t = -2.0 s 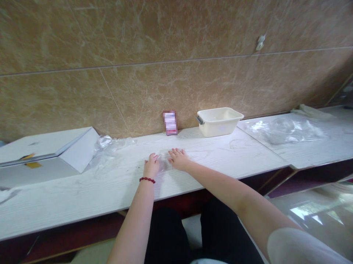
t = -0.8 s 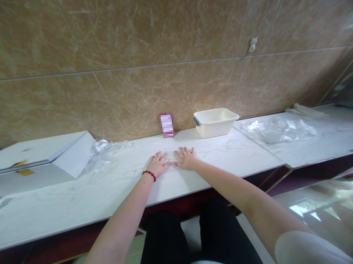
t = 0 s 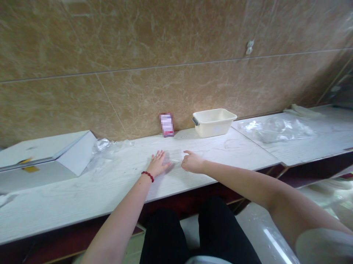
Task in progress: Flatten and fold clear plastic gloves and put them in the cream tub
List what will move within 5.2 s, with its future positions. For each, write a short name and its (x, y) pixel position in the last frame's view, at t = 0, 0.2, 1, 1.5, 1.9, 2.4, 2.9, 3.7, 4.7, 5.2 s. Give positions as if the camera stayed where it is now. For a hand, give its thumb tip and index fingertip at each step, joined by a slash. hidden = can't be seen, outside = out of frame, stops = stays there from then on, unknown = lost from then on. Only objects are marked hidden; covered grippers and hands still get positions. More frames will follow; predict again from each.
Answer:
clear plastic glove: (174, 158) (175, 158) (168, 147) (170, 152) (172, 148) (172, 149) (173, 146) (172, 145) (173, 149) (173, 149)
left hand: (171, 163)/(166, 152) (177, 172)/(173, 157) (162, 144)/(167, 142) (164, 152)/(167, 145) (165, 149)/(167, 145) (161, 146)/(164, 144) (166, 150)/(166, 144) stops
right hand: (184, 166)/(186, 168) (184, 166)/(185, 167) (179, 139)/(174, 143) (177, 147)/(175, 147) (178, 145)/(175, 144) (180, 144)/(179, 145) (178, 141)/(178, 138) (177, 145)/(178, 137) (178, 147)/(181, 148) (178, 144)/(177, 144)

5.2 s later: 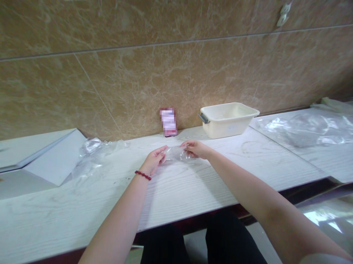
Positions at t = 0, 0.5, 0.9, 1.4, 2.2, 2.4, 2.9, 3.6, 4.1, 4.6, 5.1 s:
clear plastic glove: (176, 154) (176, 154) (175, 156) (178, 157) (174, 158) (171, 159) (173, 158) (173, 159) (177, 159) (176, 161) (180, 160)
left hand: (167, 153)/(168, 147) (165, 154)/(167, 148) (166, 157)/(168, 153) (176, 159)/(178, 152) (173, 160)/(172, 152) (164, 156)/(164, 152) (163, 156)/(164, 153) (167, 154)/(168, 150) (173, 156)/(169, 146) (175, 158)/(176, 151) (173, 155)/(176, 152)
right hand: (183, 147)/(181, 147) (186, 146)/(187, 147) (186, 148)/(185, 150) (182, 158)/(183, 155) (176, 165)/(175, 155) (176, 165)/(176, 154) (181, 157)/(179, 148) (178, 159)/(175, 152) (179, 158)/(181, 156) (179, 160)/(180, 159) (181, 157)/(182, 158)

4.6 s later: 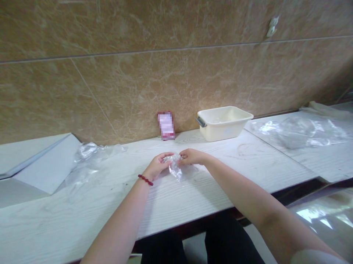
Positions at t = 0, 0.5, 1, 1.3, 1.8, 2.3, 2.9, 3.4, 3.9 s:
clear plastic glove: (175, 165) (178, 164) (175, 162) (176, 163) (174, 161) (174, 161) (179, 153) (214, 98) (211, 116)
left hand: (174, 162)/(174, 155) (172, 159)/(174, 156) (170, 156)/(171, 153) (169, 155)/(171, 153) (173, 160)/(170, 148) (173, 161)/(168, 146) (171, 158)/(166, 144) (171, 157)/(172, 149) (171, 156)/(172, 151)
right hand: (178, 164)/(179, 163) (179, 161)/(180, 162) (176, 161)/(176, 161) (177, 161)/(175, 161) (176, 159)/(177, 160) (177, 158)/(177, 160) (182, 152)/(183, 152) (218, 98)/(216, 97) (216, 116)/(215, 116)

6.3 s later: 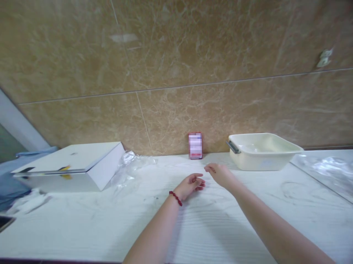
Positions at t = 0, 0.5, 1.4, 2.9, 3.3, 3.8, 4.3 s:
clear plastic glove: (126, 178) (126, 178) (125, 175) (174, 204) (182, 221) (194, 221) (203, 211)
left hand: (201, 180)/(203, 176) (201, 180)/(203, 178) (137, 182)/(129, 175) (159, 191)/(170, 184) (171, 202)/(184, 193) (178, 205)/(180, 203) (178, 200)/(183, 191)
right hand: (208, 168)/(205, 172) (199, 176)/(194, 174) (200, 176)/(196, 175) (198, 176)/(194, 173) (195, 188)/(196, 188) (209, 193)/(207, 193) (216, 189)/(217, 188)

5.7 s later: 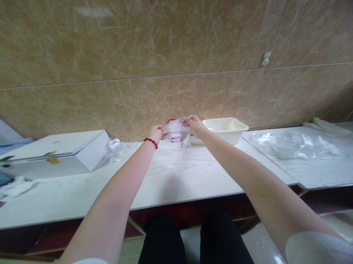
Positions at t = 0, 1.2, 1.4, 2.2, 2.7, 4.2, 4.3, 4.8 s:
clear plastic glove: (176, 131) (181, 164) (180, 164) (178, 167) (178, 167) (176, 169) stops
left hand: (166, 130)/(166, 129) (167, 171)/(168, 172) (165, 172)/(166, 172) (197, 193)/(191, 176) (201, 200)/(191, 178) (181, 180)/(173, 171) (182, 178)/(177, 169) (181, 171)/(182, 163)
right hand: (186, 118)/(188, 119) (190, 172)/(190, 171) (193, 174)/(190, 173) (183, 170)/(177, 168) (180, 171)/(173, 163) (180, 178)/(179, 167) stops

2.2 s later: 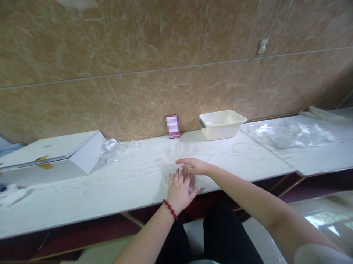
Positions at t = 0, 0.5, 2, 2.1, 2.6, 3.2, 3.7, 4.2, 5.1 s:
clear plastic glove: (178, 163) (178, 163) (175, 164) (175, 164) (175, 166) (173, 165) stops
left hand: (198, 187)/(191, 171) (203, 194)/(191, 173) (181, 175)/(173, 167) (182, 174)/(176, 165) (181, 167)/(181, 159) (170, 153)/(171, 148) (158, 159)/(154, 161) (159, 154)/(158, 155) (170, 156)/(168, 156)
right hand: (183, 166)/(176, 163) (179, 167)/(172, 159) (180, 174)/(179, 163) (180, 175)/(179, 165) (179, 175)/(180, 165) (179, 175)/(179, 164) (179, 173)/(179, 164) (172, 155)/(171, 152) (171, 158)/(166, 151)

